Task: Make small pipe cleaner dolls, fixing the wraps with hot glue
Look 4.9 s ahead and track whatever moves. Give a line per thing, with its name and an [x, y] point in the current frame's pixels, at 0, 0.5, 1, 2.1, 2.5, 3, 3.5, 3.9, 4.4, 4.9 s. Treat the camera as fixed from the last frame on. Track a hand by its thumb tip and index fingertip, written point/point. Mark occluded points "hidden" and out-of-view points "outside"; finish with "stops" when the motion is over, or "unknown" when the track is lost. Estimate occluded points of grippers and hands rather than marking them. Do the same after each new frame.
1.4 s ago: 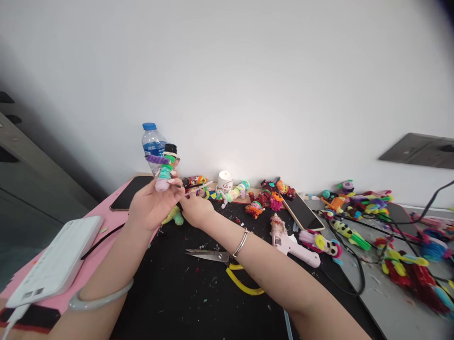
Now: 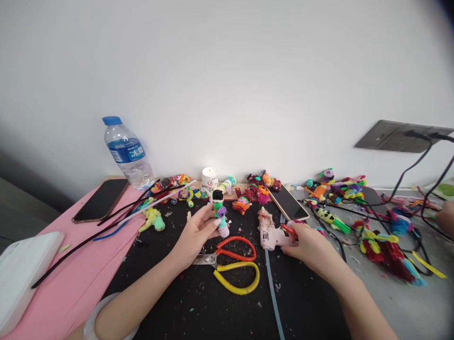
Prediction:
pale pink hot glue gun: [275, 236] [270, 222] stops
red lighter: [289, 230] [279, 221] [240, 217] [234, 226] stops
right hand: [287, 244]/[294, 243] [281, 231]/[286, 234] [237, 200]/[237, 223] [235, 210]/[234, 233] [234, 215]/[234, 233] [234, 213]/[235, 235] [235, 211]/[235, 235] [234, 216]/[235, 234] stops

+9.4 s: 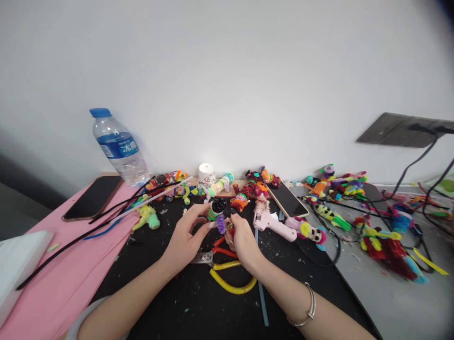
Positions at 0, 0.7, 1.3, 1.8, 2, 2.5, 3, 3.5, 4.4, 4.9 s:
green pipe cleaner doll with black hat and purple coil: [216, 213] [216, 214] [217, 214] [218, 215] [217, 215] [214, 212] [217, 215] [220, 219] [216, 213] [201, 204]
left hand: [211, 222]/[214, 206] [211, 222]/[214, 206] [212, 222]/[215, 206] [212, 222]/[217, 206] [212, 222]/[217, 207] [210, 219]/[212, 203] [212, 223]/[216, 206] [213, 226]/[220, 211] [210, 221]/[216, 206] [206, 210]/[200, 199]

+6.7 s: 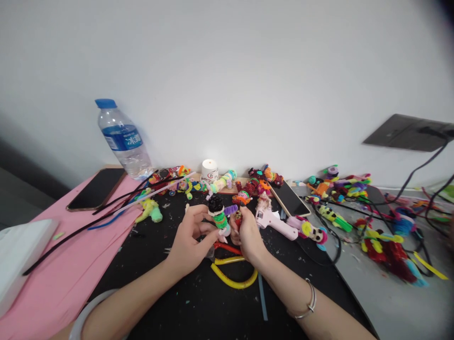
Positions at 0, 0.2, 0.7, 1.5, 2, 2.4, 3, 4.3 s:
left hand: [220, 230]/[209, 214] [221, 230]/[210, 213] [222, 231]/[210, 214] [221, 232]/[213, 216] [222, 232]/[216, 216] [221, 232]/[214, 216] [212, 223]/[216, 225] [205, 219]/[214, 224]
right hand: [239, 205]/[236, 229] [238, 205]/[235, 230] [235, 212]/[234, 231] [236, 213]/[235, 231] [232, 216]/[230, 230] [236, 211]/[235, 231] [242, 204]/[239, 227] [241, 209]/[239, 231]

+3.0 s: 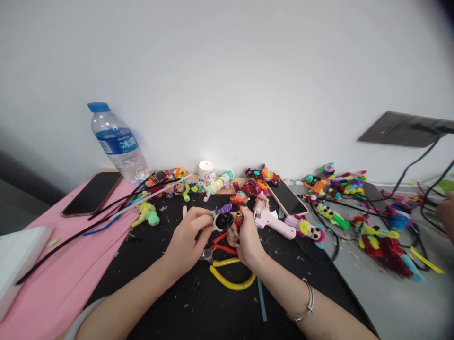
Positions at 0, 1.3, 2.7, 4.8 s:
right hand: [240, 205]/[236, 229] [238, 209]/[237, 232] [233, 221]/[229, 230] [236, 211]/[233, 232]

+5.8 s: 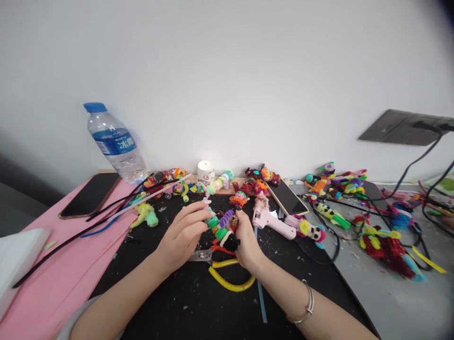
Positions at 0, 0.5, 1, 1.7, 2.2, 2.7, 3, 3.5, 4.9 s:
green pipe cleaner doll with black hat and purple coil: [219, 229] [219, 229] [219, 229] [215, 222] [214, 208] [216, 209] [214, 210] [215, 210] [218, 214]
left hand: [201, 227]/[208, 231] [201, 226]/[208, 231] [201, 226]/[209, 230] [201, 223]/[203, 223] [209, 214]/[208, 205] [206, 213]/[208, 207] [205, 211]/[205, 208] [202, 212]/[203, 205] [206, 217]/[206, 211]
right hand: [234, 211]/[226, 230] [235, 214]/[231, 233] [228, 227]/[227, 235] [241, 207]/[237, 231] [241, 207]/[237, 230] [234, 210]/[234, 233] [230, 213]/[233, 236] [231, 213]/[232, 237] [229, 219]/[233, 238]

